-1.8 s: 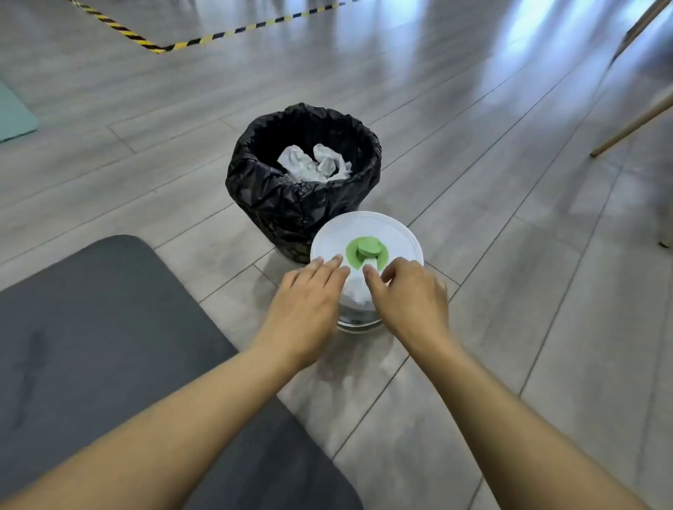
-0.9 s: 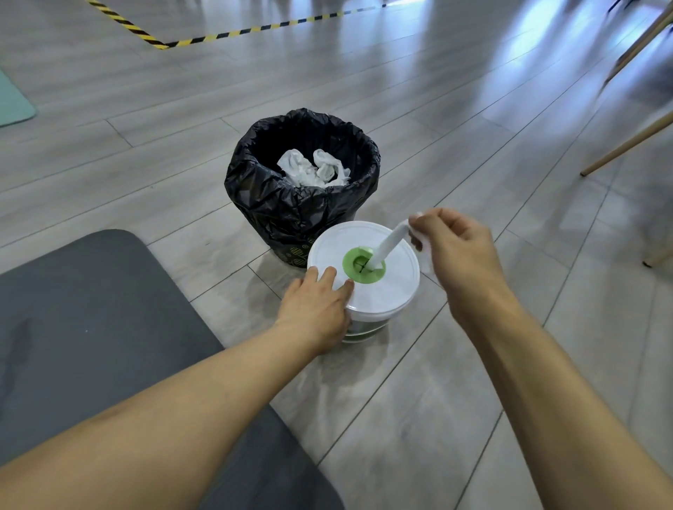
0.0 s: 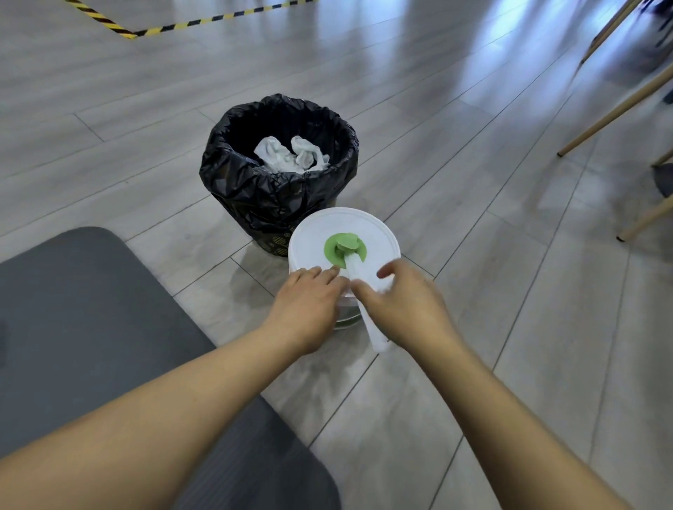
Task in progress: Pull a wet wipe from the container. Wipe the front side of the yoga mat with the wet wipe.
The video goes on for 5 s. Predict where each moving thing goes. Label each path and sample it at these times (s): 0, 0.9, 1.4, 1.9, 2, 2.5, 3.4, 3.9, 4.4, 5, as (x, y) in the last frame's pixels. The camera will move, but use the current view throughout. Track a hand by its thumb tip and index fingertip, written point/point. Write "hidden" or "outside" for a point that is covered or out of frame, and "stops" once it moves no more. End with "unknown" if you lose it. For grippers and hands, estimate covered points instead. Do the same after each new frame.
white wet wipe: (370, 319) (393, 256) (376, 309) (365, 391) (338, 393) (208, 382) (15, 488) (35, 497) (28, 503) (29, 453)
left hand: (333, 295)/(346, 272) (332, 294)/(338, 274) (377, 274)/(373, 300) (314, 351)/(341, 341) (302, 431)/(340, 404) (153, 400)/(151, 409) (32, 432)/(35, 469) (41, 419)/(60, 448) (31, 436)/(60, 433) (17, 426)/outside
right hand: (357, 279)/(380, 277) (391, 209)/(396, 220) (376, 312)/(389, 349) (373, 336)/(363, 359) (360, 331)/(348, 338) (274, 329)/(266, 328) (305, 246)/(305, 251) (71, 444)/(91, 427) (79, 435)/(85, 430) (119, 396)/(110, 405)

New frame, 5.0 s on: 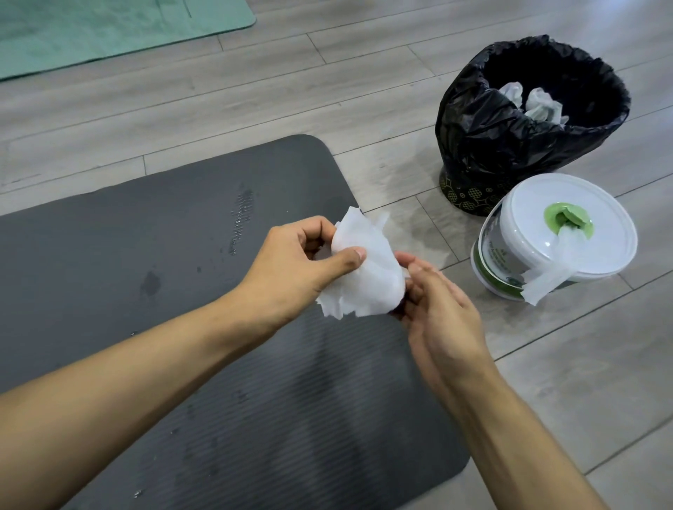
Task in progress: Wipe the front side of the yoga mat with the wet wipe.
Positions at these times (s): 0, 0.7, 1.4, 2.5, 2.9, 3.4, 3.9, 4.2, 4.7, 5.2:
white wet wipe: (362, 273) (341, 284) (335, 306) (281, 209) (273, 198) (309, 120) (238, 158) (262, 145) (299, 144) (318, 163)
left hand: (363, 252)/(346, 262) (339, 231)/(319, 234) (313, 296)/(315, 284) (193, 312)/(204, 298) (209, 257)/(210, 237) (210, 232)/(202, 209) stops
right hand: (408, 263)/(388, 268) (359, 274)/(352, 260) (342, 286)/(330, 268) (294, 201)/(284, 192) (277, 219)/(270, 197) (303, 143)/(309, 125) (259, 169)/(251, 156) (262, 164)/(261, 151) (286, 160)/(289, 151) (318, 180)/(321, 164)

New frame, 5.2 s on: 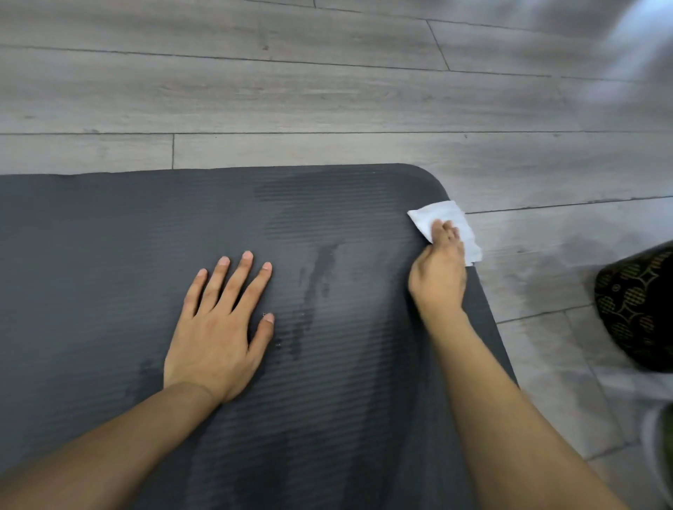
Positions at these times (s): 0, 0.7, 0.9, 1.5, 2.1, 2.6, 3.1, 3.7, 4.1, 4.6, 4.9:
white wet wipe: (446, 227) (386, 246) (309, 266) (374, 281) (443, 289) (371, 304) (477, 324) (485, 345) (493, 354) (455, 372) (472, 305)
left hand: (266, 313)/(260, 265) (264, 311)/(258, 266) (262, 310)/(254, 265) (255, 308)/(253, 264) (259, 307)/(255, 261) (298, 482)/(242, 360) (298, 481)/(245, 363) (297, 478)/(243, 361) (300, 503)/(244, 363) (297, 488)/(302, 408) outside/(321, 417)
right hand: (442, 254)/(446, 227) (361, 281)/(362, 252) (331, 289)/(325, 265) (394, 319)/(386, 286) (446, 322)/(432, 284) (374, 341)/(366, 306) (447, 360)/(449, 322) (451, 375)/(452, 338) (499, 400)/(490, 356) (452, 420)/(440, 375) (478, 327)/(478, 295)

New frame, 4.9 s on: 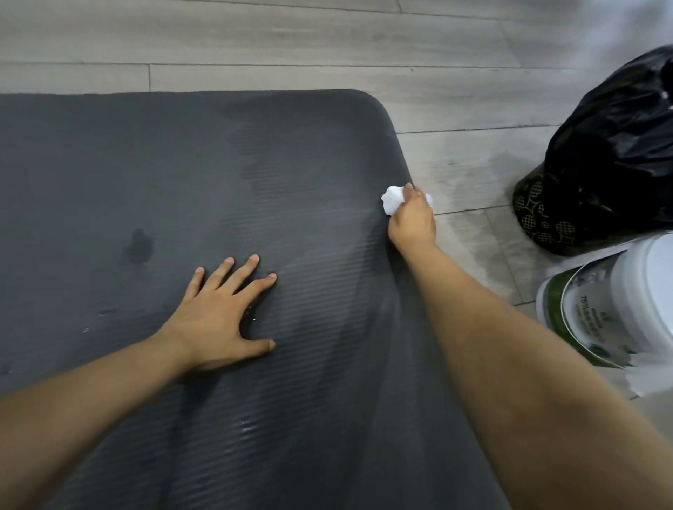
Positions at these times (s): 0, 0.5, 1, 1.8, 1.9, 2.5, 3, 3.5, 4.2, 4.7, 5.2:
white wet wipe: (403, 200) (426, 214) (358, 260) (411, 276) (409, 278) (266, 284) (296, 304) (209, 345) (302, 308) (242, 380) (315, 344)
left hand: (275, 341)/(273, 267) (277, 345)/(272, 267) (278, 351)/(256, 268) (232, 402)/(198, 309) (233, 403)/(195, 311) (195, 371)/(183, 311) (144, 366)/(163, 312) (169, 368)/(172, 320) (193, 374)/(173, 318) stops
right hand: (406, 215)/(409, 193) (429, 250)/(434, 220) (379, 297)/(370, 265) (404, 307)/(405, 277) (399, 308)/(401, 278) (261, 318)/(260, 284) (329, 339)/(318, 313) (243, 372)/(222, 343) (342, 346)/(334, 316) (264, 426)/(247, 389) (308, 400)/(303, 361)

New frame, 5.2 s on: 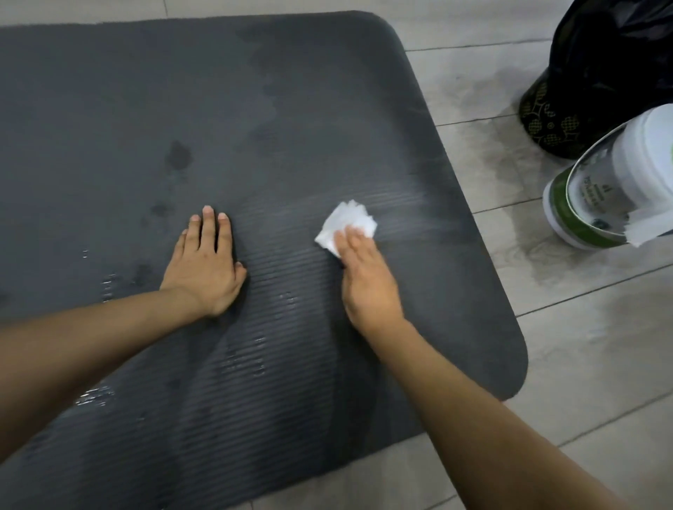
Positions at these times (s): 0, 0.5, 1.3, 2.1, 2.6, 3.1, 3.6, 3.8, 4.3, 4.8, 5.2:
white wet wipe: (345, 227) (475, 249) (398, 249) (157, 397) (454, 256) (296, 312) (327, 329) (359, 319) (288, 370) (349, 370) (516, 337)
left hand: (237, 259)/(217, 213) (238, 292)/(251, 249) (238, 286)/(249, 240) (201, 280)/(243, 244) (217, 283)/(249, 242) (253, 284)/(255, 249) (313, 292)/(325, 257) (315, 293)/(327, 255) (314, 294)/(328, 255) (316, 297)/(327, 256) (309, 321)/(325, 281)
right hand: (342, 272)/(334, 246) (472, 277)/(475, 250) (396, 289)/(395, 257) (199, 424)/(170, 400) (461, 290)/(465, 258) (322, 343)/(302, 317) (335, 375)/(324, 345) (399, 351)/(392, 321) (314, 405)/(296, 374) (357, 419)/(346, 385) (500, 371)/(506, 341)

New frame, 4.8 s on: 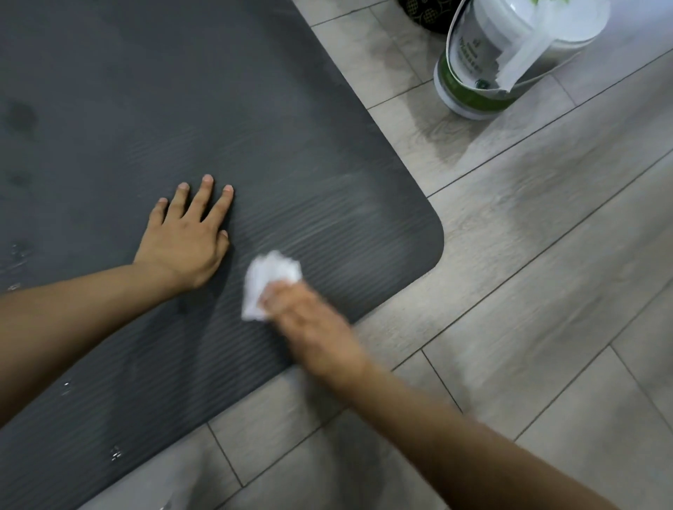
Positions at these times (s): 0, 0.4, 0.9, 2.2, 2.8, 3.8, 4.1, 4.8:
white wet wipe: (269, 284) (423, 211) (418, 249) (264, 248) (198, 203) (101, 177) (103, 177) outside
left hand: (223, 230)/(223, 186) (218, 252)/(227, 211) (160, 349)/(177, 286) (30, 423)/(13, 352) (3, 411)/(23, 370) outside outside outside
right hand: (288, 326)/(270, 299) (417, 247)/(417, 219) (421, 290)/(417, 256) (259, 282)/(261, 254) (182, 240)/(172, 211) (115, 208)/(102, 185) (111, 203)/(94, 192) outside

